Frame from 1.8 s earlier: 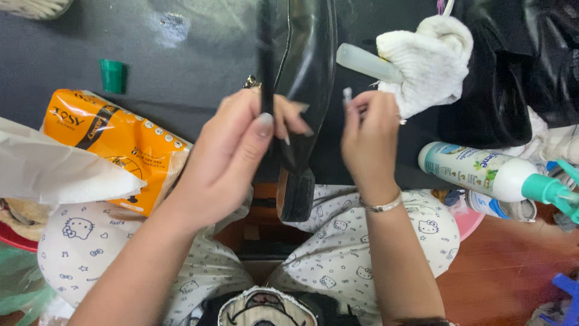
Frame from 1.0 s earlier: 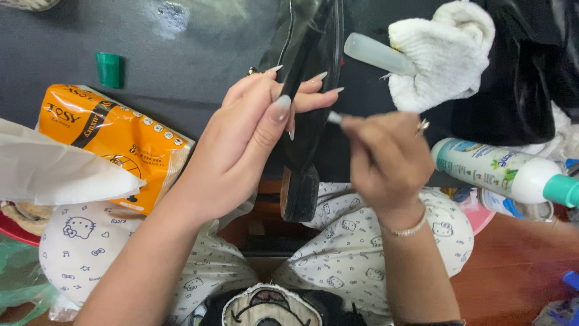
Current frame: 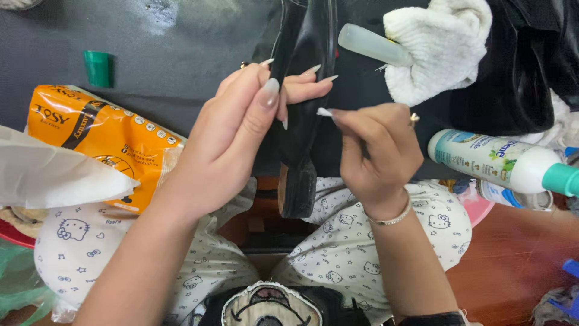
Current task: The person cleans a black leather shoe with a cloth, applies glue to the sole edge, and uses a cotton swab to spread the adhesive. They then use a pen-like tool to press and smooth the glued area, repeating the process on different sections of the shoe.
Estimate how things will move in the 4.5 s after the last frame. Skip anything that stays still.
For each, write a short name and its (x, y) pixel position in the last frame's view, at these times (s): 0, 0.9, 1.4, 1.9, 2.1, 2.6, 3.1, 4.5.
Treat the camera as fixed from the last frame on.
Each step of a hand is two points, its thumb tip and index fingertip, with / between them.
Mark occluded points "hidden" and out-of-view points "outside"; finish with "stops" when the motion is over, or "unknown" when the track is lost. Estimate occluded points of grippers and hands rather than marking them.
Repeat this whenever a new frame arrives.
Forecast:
black leather mule with gold buckle: (303, 104) (300, 101) (295, 77) (296, 86) (300, 96) (296, 87) (301, 83) (304, 82)
black pen: (284, 50) (278, 48) (264, 29) (247, 28) (244, 53) (297, 114) (298, 112) (296, 108)
red pen cap: (337, 53) (337, 53) (337, 53) (339, 95) (376, 85) (427, 112) (418, 106) (397, 91)
white cotton swab: (327, 113) (321, 121) (349, 116) (354, 116) stops
left hand: (272, 86)/(292, 105) (262, 87)/(282, 101) (247, 81)/(261, 119) (238, 88)/(256, 123) (237, 102)/(243, 112) (263, 135)/(264, 117) (263, 131)/(264, 116) (257, 126)/(260, 109)
right hand: (339, 116)/(341, 117) (332, 116)/(333, 118) (356, 117)/(355, 113) (338, 89)/(344, 73) (367, 80)/(381, 71) (410, 100)/(421, 77) (404, 100)/(414, 80) (414, 82)/(375, 82)

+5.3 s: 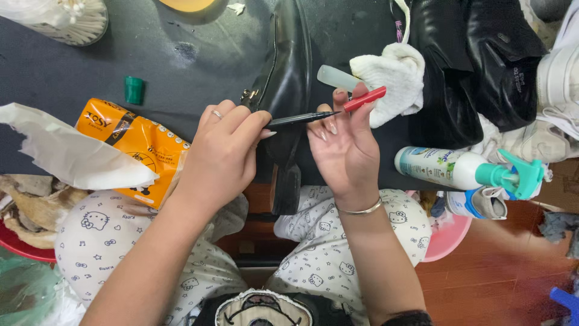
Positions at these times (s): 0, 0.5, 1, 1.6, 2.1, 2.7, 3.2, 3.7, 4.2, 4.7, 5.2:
black leather mule with gold buckle: (286, 95) (287, 95) (287, 98) (287, 98) (287, 98) (296, 112) (297, 103) (285, 111) stops
black pen: (294, 120) (297, 120) (310, 141) (211, 51) (228, 60) (174, 82) stops
red pen cap: (365, 99) (356, 103) (357, 121) (242, 9) (254, 43) (200, 45) stops
small translucent glue bottle: (339, 79) (339, 79) (339, 79) (339, 79) (339, 79) (364, 71) (401, 73) (419, 97) (456, 139) (418, 200) (315, 201)
green bottle cap: (135, 90) (135, 90) (135, 90) (135, 90) (135, 90) (135, 90) (135, 90) (135, 90) (160, 116) (193, 150) (235, 195)
white cloth: (391, 81) (391, 81) (391, 81) (391, 81) (391, 81) (388, 96) (375, 98) (374, 95) (374, 101) stops
left hand: (265, 133)/(266, 118) (270, 136)/(272, 121) (294, 156)/(292, 143) (210, 77)/(202, 69) (215, 88)/(198, 56) (245, 130)/(243, 129) (335, 154)/(340, 127) (353, 130)/(360, 109) (124, 102)/(94, 64) (119, 88)/(108, 74) (234, 210)/(236, 184)
right hand: (372, 107)/(359, 85) (362, 109)/(349, 90) (353, 127)/(340, 129) (383, 93)/(385, 76) (366, 113)/(374, 75) (368, 87)/(364, 83) (402, 85)/(384, 68) (429, 95)/(406, 79) (460, 138)/(462, 129) (457, 182)/(432, 162) (342, 178)/(309, 162)

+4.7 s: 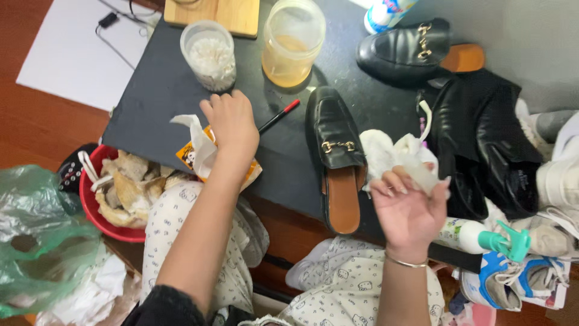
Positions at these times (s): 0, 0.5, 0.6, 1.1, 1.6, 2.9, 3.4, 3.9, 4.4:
small translucent glue bottle: (422, 177) (358, 179) (355, 180) (340, 187) (348, 196) (324, 187) (322, 203) (315, 211) (306, 213)
green bottle cap: (284, 149) (309, 169) (307, 168) (317, 180) (312, 180) (298, 182) (295, 214) (282, 180) (286, 190)
left hand: (242, 115)/(241, 106) (307, 177)/(315, 159) (306, 178)/(316, 159) (302, 184)/(318, 174) (314, 187)/(324, 176) (304, 192)/(318, 177) (310, 226)/(319, 207) (279, 173)/(290, 153) (283, 183)/(293, 182)
right hand: (449, 186)/(432, 173) (375, 178)/(354, 168) (368, 179)/(348, 167) (357, 173)/(330, 174) (348, 194)/(326, 196) (299, 208)/(304, 214) (319, 214)/(319, 199) (312, 215)/(315, 203) (304, 217)/(303, 207)

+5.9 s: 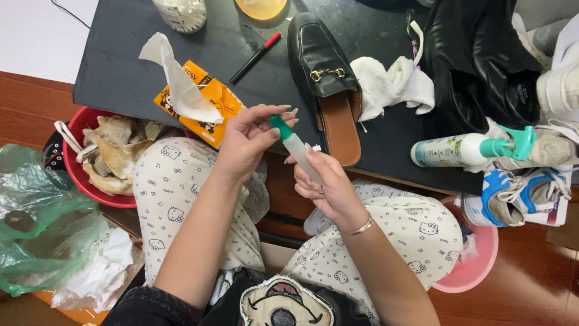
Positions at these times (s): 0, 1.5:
small translucent glue bottle: (303, 156) (305, 138)
green bottle cap: (280, 127) (318, 107)
left hand: (281, 134)/(284, 109) (267, 120)/(279, 75)
right hand: (311, 149)/(291, 162) (306, 139)/(303, 130)

